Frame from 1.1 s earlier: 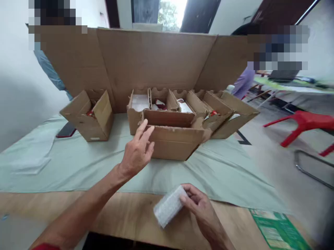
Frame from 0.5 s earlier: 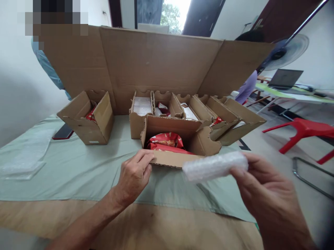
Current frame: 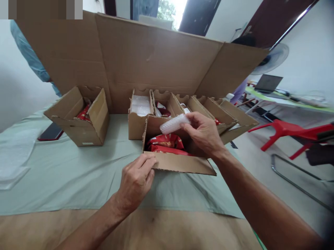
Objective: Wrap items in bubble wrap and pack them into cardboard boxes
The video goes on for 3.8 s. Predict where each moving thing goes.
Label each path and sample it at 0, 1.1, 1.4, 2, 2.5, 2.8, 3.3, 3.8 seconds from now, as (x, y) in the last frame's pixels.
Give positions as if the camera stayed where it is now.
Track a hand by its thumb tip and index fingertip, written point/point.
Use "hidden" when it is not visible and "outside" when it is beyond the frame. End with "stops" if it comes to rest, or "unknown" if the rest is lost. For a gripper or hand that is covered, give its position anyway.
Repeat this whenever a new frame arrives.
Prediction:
small bubble wrap bundle: (175, 124) (189, 145) (189, 145) (186, 144) (182, 143) (174, 171) (171, 169) (131, 142)
cardboard box with red snack packets: (175, 147) (173, 147) (173, 147) (173, 148) (159, 152) (152, 180) (157, 177) (119, 161)
left hand: (148, 166)/(159, 163) (148, 165)/(155, 153) (148, 151)/(133, 130) (153, 147)/(151, 137) (118, 162)/(118, 145) (106, 198)/(110, 176) (125, 211)/(109, 177) (108, 209)/(79, 186)
right hand: (183, 125)/(182, 121) (202, 139)/(200, 138) (209, 163)/(214, 147) (204, 154)/(197, 145) (197, 166)/(189, 150) (190, 198)/(185, 174) (189, 197)/(187, 174) (145, 146)/(149, 131)

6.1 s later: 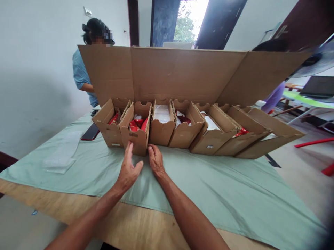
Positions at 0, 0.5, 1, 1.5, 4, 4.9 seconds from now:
cardboard box with red snack packets: (137, 130) (140, 122) stops
cardboard box with red and white snack packets: (111, 123) (111, 123) (108, 120) (112, 124) (179, 192) (181, 150)
left hand: (140, 160)/(133, 142) (148, 146)/(142, 131) (124, 135)/(123, 124) (108, 129)/(109, 119) (128, 192)/(137, 180) (151, 185)/(145, 165)
right hand: (149, 146)/(146, 145) (154, 145)/(150, 144) (153, 144)/(149, 145) (152, 145)/(148, 148) (205, 193)/(192, 183) (193, 163)/(192, 162)

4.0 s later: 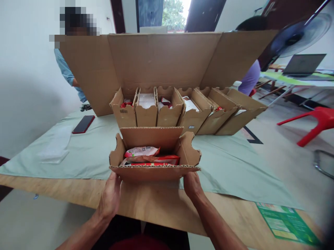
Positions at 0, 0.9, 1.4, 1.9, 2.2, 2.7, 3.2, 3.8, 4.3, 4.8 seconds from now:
cardboard box with red and white snack packets: (154, 157) (162, 128) (154, 133) stops
bubble wrap sheet: (55, 147) (55, 147) (51, 144) (64, 149) (98, 179) outside outside outside outside (142, 210)
left hand: (115, 165)/(125, 158) (139, 163)/(135, 148) (64, 153)/(58, 146) (44, 164)/(45, 163) (83, 183)/(84, 182) (96, 227)/(107, 221) (127, 242)/(127, 218) outside (94, 236)/(95, 230) (128, 161)/(128, 152)
right hand: (182, 161)/(174, 156) (177, 142)/(177, 141) (176, 143)/(177, 142) (176, 143)/(177, 142) (190, 143)/(190, 142) (141, 193)/(140, 190) (161, 214)/(166, 219) outside (168, 246)/(163, 247) (169, 171)/(169, 178)

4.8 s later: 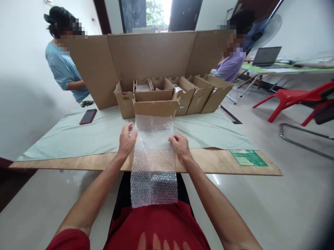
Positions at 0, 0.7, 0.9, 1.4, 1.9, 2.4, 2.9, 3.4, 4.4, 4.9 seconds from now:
bubble wrap sheet: (154, 160) (157, 152) (158, 153) (158, 157) (157, 157) (158, 177) (156, 178) (158, 182) (159, 148) (163, 147)
left hand: (138, 131)/(137, 126) (148, 155)/(149, 153) (150, 144)/(152, 137) (153, 142)/(152, 135) (148, 144)/(149, 137) (136, 163)/(141, 158) (131, 186)/(124, 173) (139, 179)/(143, 178) (143, 150)/(143, 154) (142, 150)/(142, 154)
right hand: (170, 135)/(170, 141) (162, 138)/(161, 132) (156, 141)/(155, 134) (165, 149)/(162, 147) (170, 187)/(166, 183) (184, 193)/(174, 188) (187, 191)/(175, 185) (204, 200)/(185, 182) (172, 151)/(174, 153) (176, 146)/(177, 142)

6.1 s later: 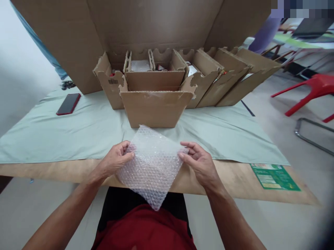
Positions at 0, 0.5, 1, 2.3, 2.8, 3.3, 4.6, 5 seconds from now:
bubble wrap sheet: (152, 165) (149, 163) (150, 164) (155, 163) (161, 164) (163, 161) (164, 158) (161, 156)
left hand: (135, 153)/(134, 153) (133, 152)/(129, 154) (133, 157)/(134, 151) (135, 152)/(135, 151) (151, 157)/(157, 147) (152, 182)/(160, 179) (155, 172)/(160, 168) (155, 156)/(155, 150)
right hand: (179, 153)/(180, 145) (170, 158)/(174, 145) (185, 170)/(177, 169) (169, 167)/(170, 158) (165, 179)/(160, 171) (171, 182)/(167, 169) (170, 170)/(162, 166) (171, 167)/(165, 159)

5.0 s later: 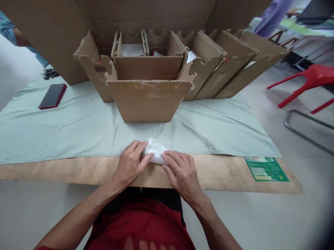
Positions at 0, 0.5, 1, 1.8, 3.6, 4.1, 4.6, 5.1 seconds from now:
cardboard box with red and white snack packets: (149, 92) (149, 92) (149, 92) (149, 92) (153, 85) (150, 86) (153, 94) (145, 126)
bubble wrap sheet: (156, 152) (150, 162) (159, 173) (148, 167) hidden hidden (164, 86) (162, 113)
left hand: (149, 153)/(149, 146) (153, 168)/(154, 155) (154, 181)/(156, 178) (140, 175)/(148, 164) (120, 101)/(128, 97) (122, 97)/(128, 96) (131, 99)/(121, 85) unknown
right hand: (166, 163)/(160, 155) (159, 169)/(153, 161) (154, 182)/(150, 161) (155, 174)/(149, 156) unknown

